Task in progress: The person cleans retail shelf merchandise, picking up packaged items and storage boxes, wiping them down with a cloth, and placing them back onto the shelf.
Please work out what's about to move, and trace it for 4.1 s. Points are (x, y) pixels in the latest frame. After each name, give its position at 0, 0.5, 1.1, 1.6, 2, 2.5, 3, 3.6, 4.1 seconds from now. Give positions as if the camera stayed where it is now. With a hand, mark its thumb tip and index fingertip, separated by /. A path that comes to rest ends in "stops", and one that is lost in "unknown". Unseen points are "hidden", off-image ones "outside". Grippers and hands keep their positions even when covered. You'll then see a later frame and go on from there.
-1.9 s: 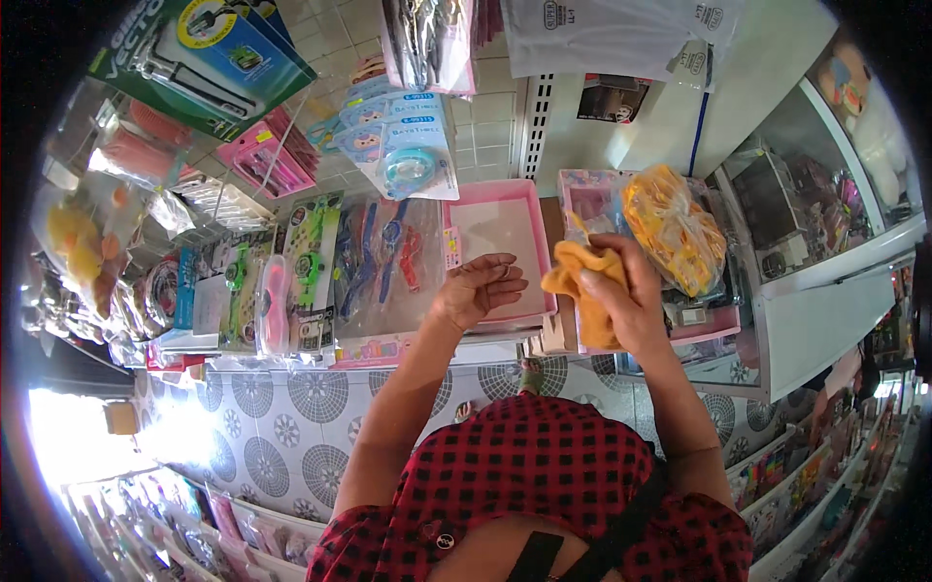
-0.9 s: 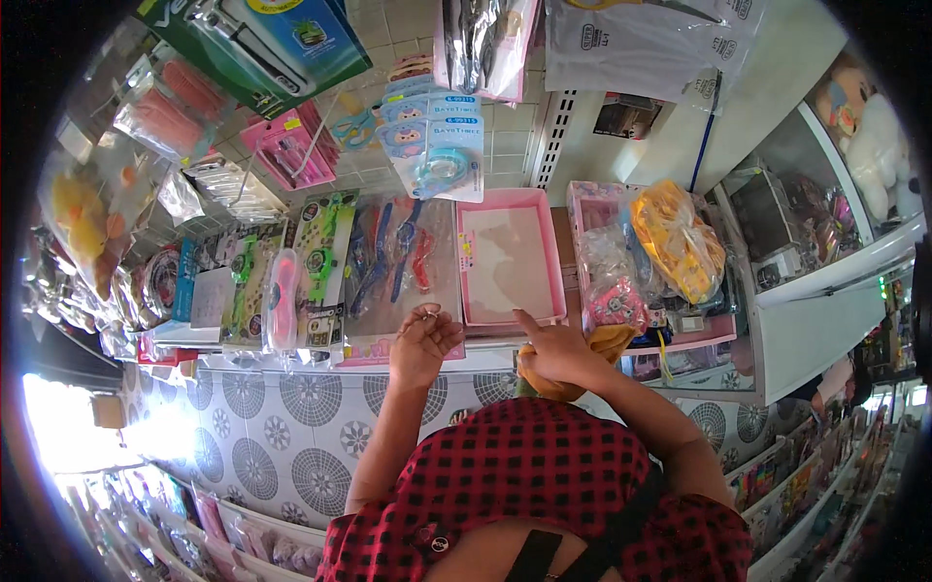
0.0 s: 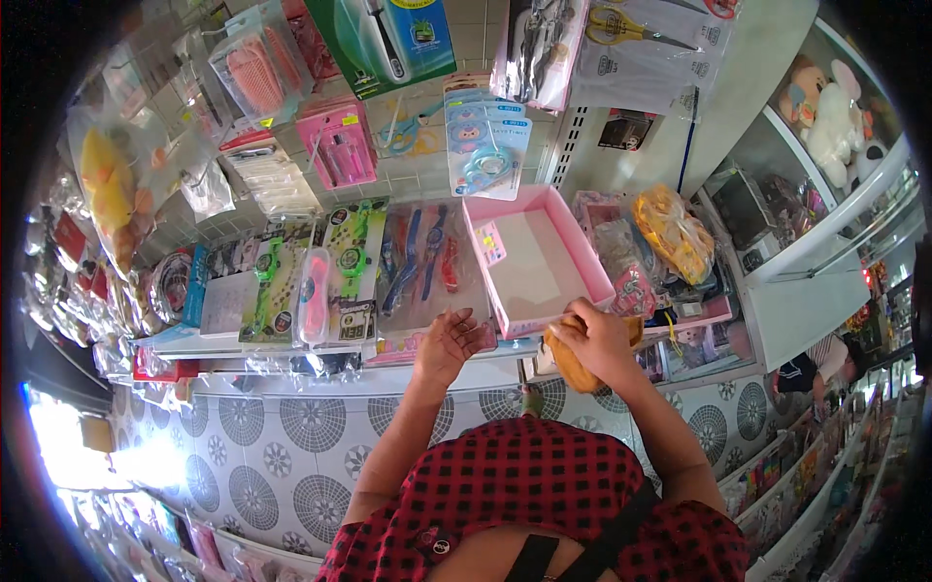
orange cleaning cloth: (577, 364) (618, 343) (554, 417) (528, 393) (496, 425) (485, 332) (433, 290) (403, 277) (424, 314)
small pink cardboard box: (536, 260) (511, 303) (463, 347) (329, 347) (392, 411) (383, 346) (441, 336) (424, 320) (382, 302)
left hand: (443, 312)/(467, 313) (435, 291)/(460, 293) (408, 367)/(428, 347) (337, 403)/(317, 384) (357, 429)/(324, 395) (359, 391)/(358, 368) (406, 394)/(397, 361) (393, 390)/(387, 367) (357, 379)/(336, 351)
right hand: (555, 326)/(575, 317) (576, 375)/(577, 369) (547, 423)/(536, 402) (529, 354)/(531, 314) (479, 354)/(471, 316) (504, 295)/(509, 261) (403, 351)/(378, 318) (398, 324)/(372, 297) (435, 344)/(435, 319)

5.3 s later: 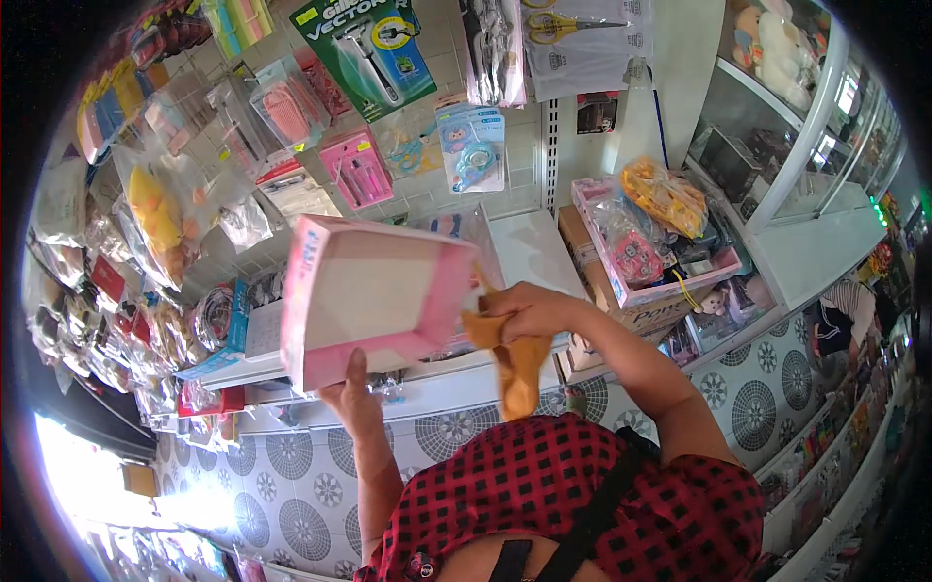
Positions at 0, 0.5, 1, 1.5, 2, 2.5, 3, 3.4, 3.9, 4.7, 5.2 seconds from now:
orange cleaning cloth: (513, 356) (551, 310) (453, 270) (418, 248) (388, 228) (394, 242) (377, 240) (433, 306) (498, 380) (509, 280) (514, 291)
small pink cardboard box: (379, 301) (414, 290) (474, 338) (442, 339) (480, 331) (496, 327) (487, 326) (482, 328) (353, 326) (405, 307) (405, 278)
left hand: (357, 349)/(342, 335) (382, 349)/(373, 337) (424, 320)/(420, 307) (390, 326)/(393, 313) (430, 292)/(436, 284) (442, 292)/(447, 284) (429, 292)/(434, 280) (408, 287)/(421, 308) (326, 341)/(336, 332) (353, 344)/(357, 337) (386, 310)/(395, 299)
right hand: (509, 334)/(493, 324) (562, 268)/(550, 258) (475, 302)/(449, 279) (494, 355)/(487, 350) (404, 213)/(392, 227) (416, 243)/(409, 243) (396, 233)/(391, 243) (417, 246)/(403, 257) (464, 327)/(445, 347) (507, 297)/(490, 275) (487, 318)/(495, 261)

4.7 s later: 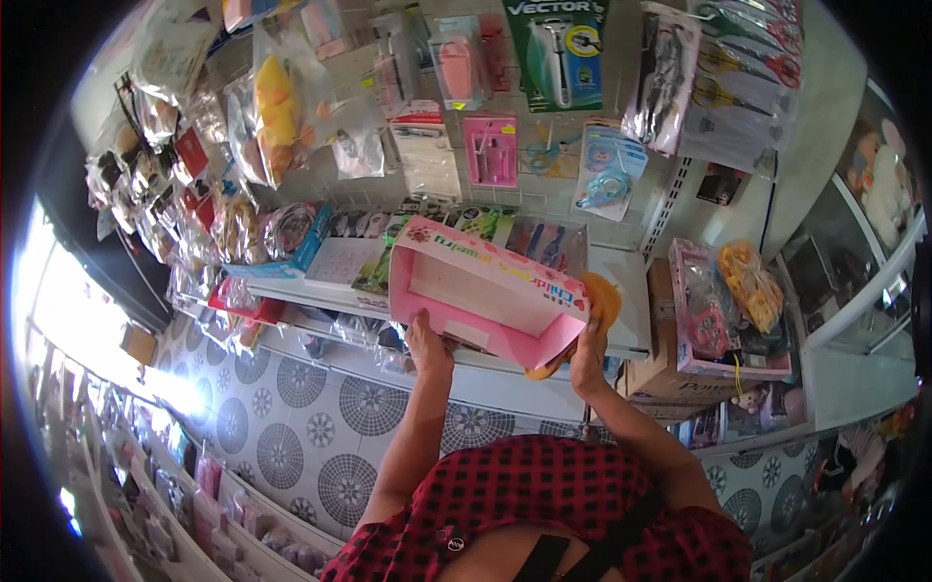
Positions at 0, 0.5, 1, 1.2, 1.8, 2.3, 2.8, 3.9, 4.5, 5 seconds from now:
orange cleaning cloth: (597, 306) (602, 317) (640, 379) (634, 387) (637, 421) (622, 394) (595, 390) (647, 435) (711, 406) (718, 391)
small pink cardboard box: (488, 294) (499, 267) (582, 263) (609, 265) (649, 305) (649, 297) (639, 295) (636, 287) stops
left hand: (422, 309)/(428, 304) (467, 290)/(478, 283) (516, 284)/(536, 303) (518, 281)/(549, 311) (533, 317)/(529, 282) (536, 320)/(545, 303) (537, 325)/(544, 291) (662, 319)/(667, 303) (696, 349)/(697, 306) (689, 355)/(695, 333)
right hand: (591, 320)/(580, 295) (571, 332)/(593, 284) (639, 328)/(645, 310) (677, 326)/(672, 322) (684, 371)/(675, 364) (647, 358)/(655, 354) (617, 339)/(619, 344) (643, 417)/(636, 420) (714, 388)/(710, 387) (723, 374)/(733, 363)

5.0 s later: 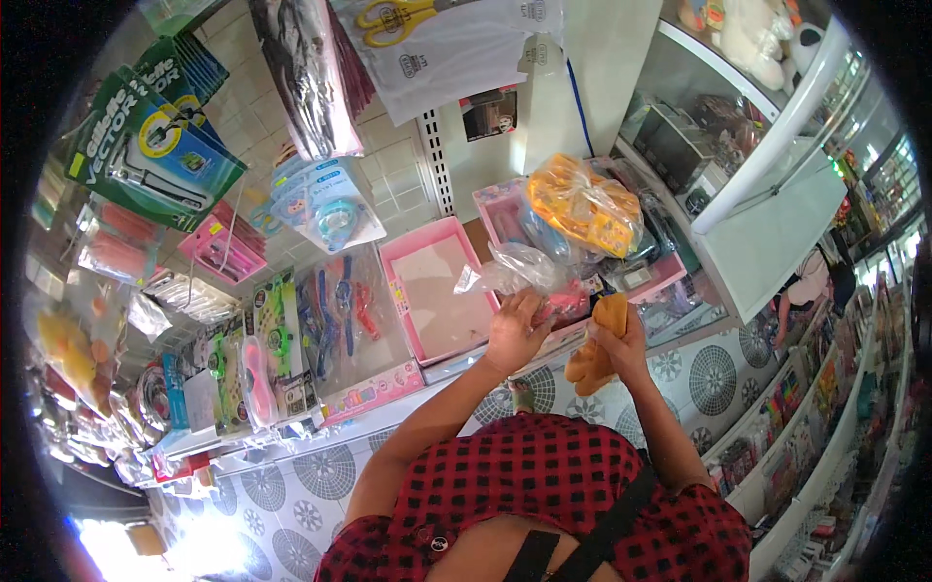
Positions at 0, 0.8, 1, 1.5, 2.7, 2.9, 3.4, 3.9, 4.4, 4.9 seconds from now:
pink item in clear plastic bag: (550, 294) (497, 248) (442, 242) (437, 253) stops
clear bag of yellow items: (584, 205) (584, 205) (584, 205) (584, 205) (584, 205) (594, 210) (591, 214) (590, 188) (519, 237) (450, 316)
left hand: (545, 321)/(540, 297) (465, 243)/(463, 238) (409, 241)/(406, 234) (421, 240)/(407, 239) (559, 253)/(570, 185) (580, 246)/(596, 177) (580, 215)/(592, 192) (569, 149)/(566, 144) (469, 194)/(473, 191) (410, 305)/(406, 297)

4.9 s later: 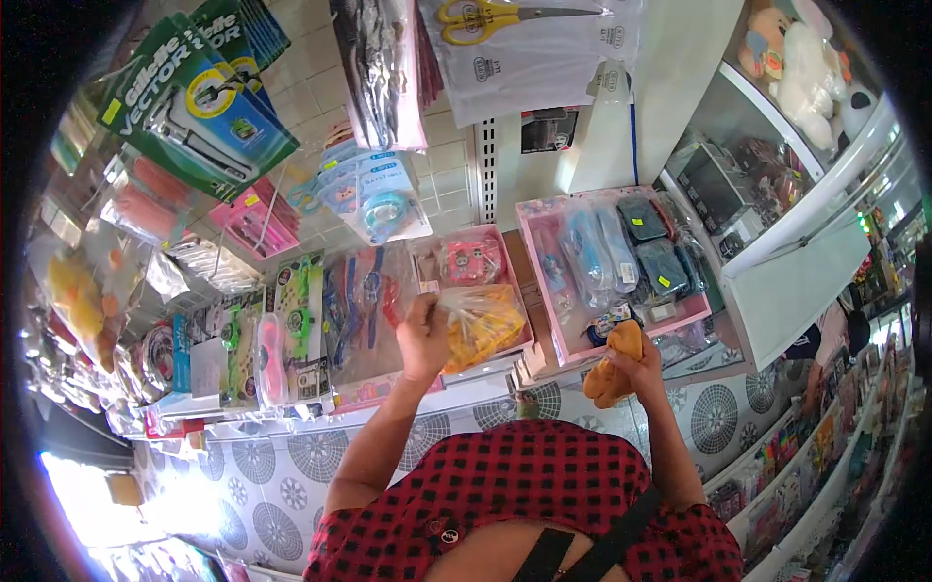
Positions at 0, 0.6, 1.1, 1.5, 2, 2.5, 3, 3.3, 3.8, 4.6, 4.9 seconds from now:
orange cleaning cloth: (615, 365) (614, 368) (614, 369) (614, 368) (612, 371) (614, 365) (612, 366) (616, 369) (614, 366) (613, 368) (626, 333)
pink watch in clear case: (271, 359) (271, 359) (271, 359) (271, 359) (271, 359) (271, 359) (275, 339) (265, 345) (421, 338) (557, 247) (562, 255)
left hand: (440, 307)/(437, 299) (472, 321)/(471, 314) (507, 323)/(497, 289) (520, 329)/(520, 306) (504, 333)/(501, 305) (290, 367)/(262, 352) (289, 362)/(260, 341) (271, 349)/(247, 340) (402, 337)/(409, 313) (561, 255)/(547, 227) (494, 426)/(493, 370)

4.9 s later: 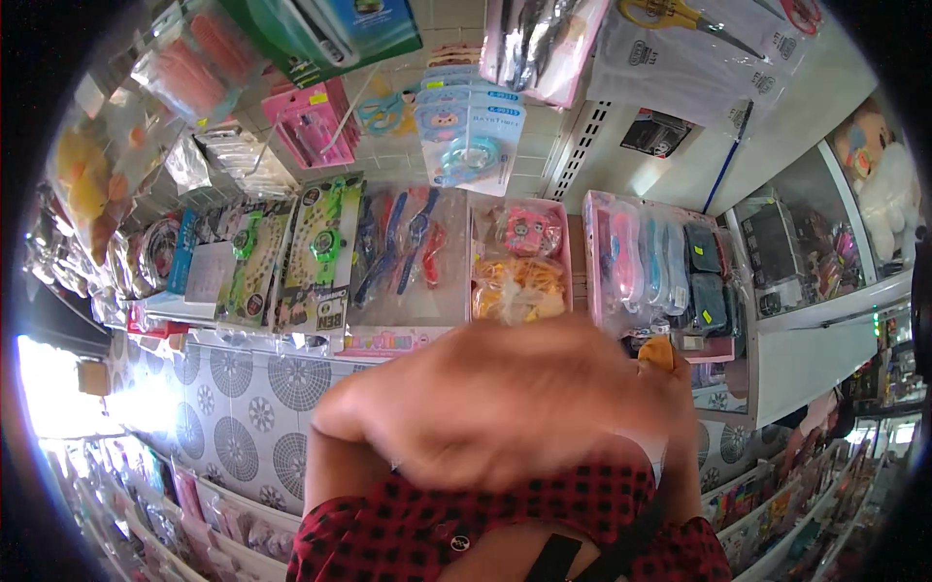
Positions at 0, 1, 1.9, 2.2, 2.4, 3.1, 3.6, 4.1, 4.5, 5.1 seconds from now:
orange cleaning cloth: (657, 354) (639, 383) (634, 383) (635, 385) (633, 387) (437, 391) (334, 377) (348, 373) (375, 337) (298, 378)
blue watch in plastic sleeve: (418, 233) (418, 233) (418, 233) (418, 233) (404, 234) (345, 348) (342, 378) (337, 378) (349, 378) (283, 357)
left hand: (602, 438)/(614, 378) (251, 576)/(266, 536) (403, 256)/(396, 247) (418, 252)/(400, 242) (406, 248)/(406, 238) (336, 378)/(351, 338) (343, 390)/(340, 351) (345, 389)/(342, 359) (351, 397)/(361, 373) (269, 370)/(289, 341)
right hand: (645, 363)/(649, 349) (651, 351)/(658, 339) (650, 353)/(660, 338) (649, 354)/(658, 341) (649, 357)/(660, 343) (445, 386)/(441, 345) (339, 378)/(322, 358) (333, 361)/(325, 334) (351, 289)/(353, 269) (326, 411)/(302, 396)

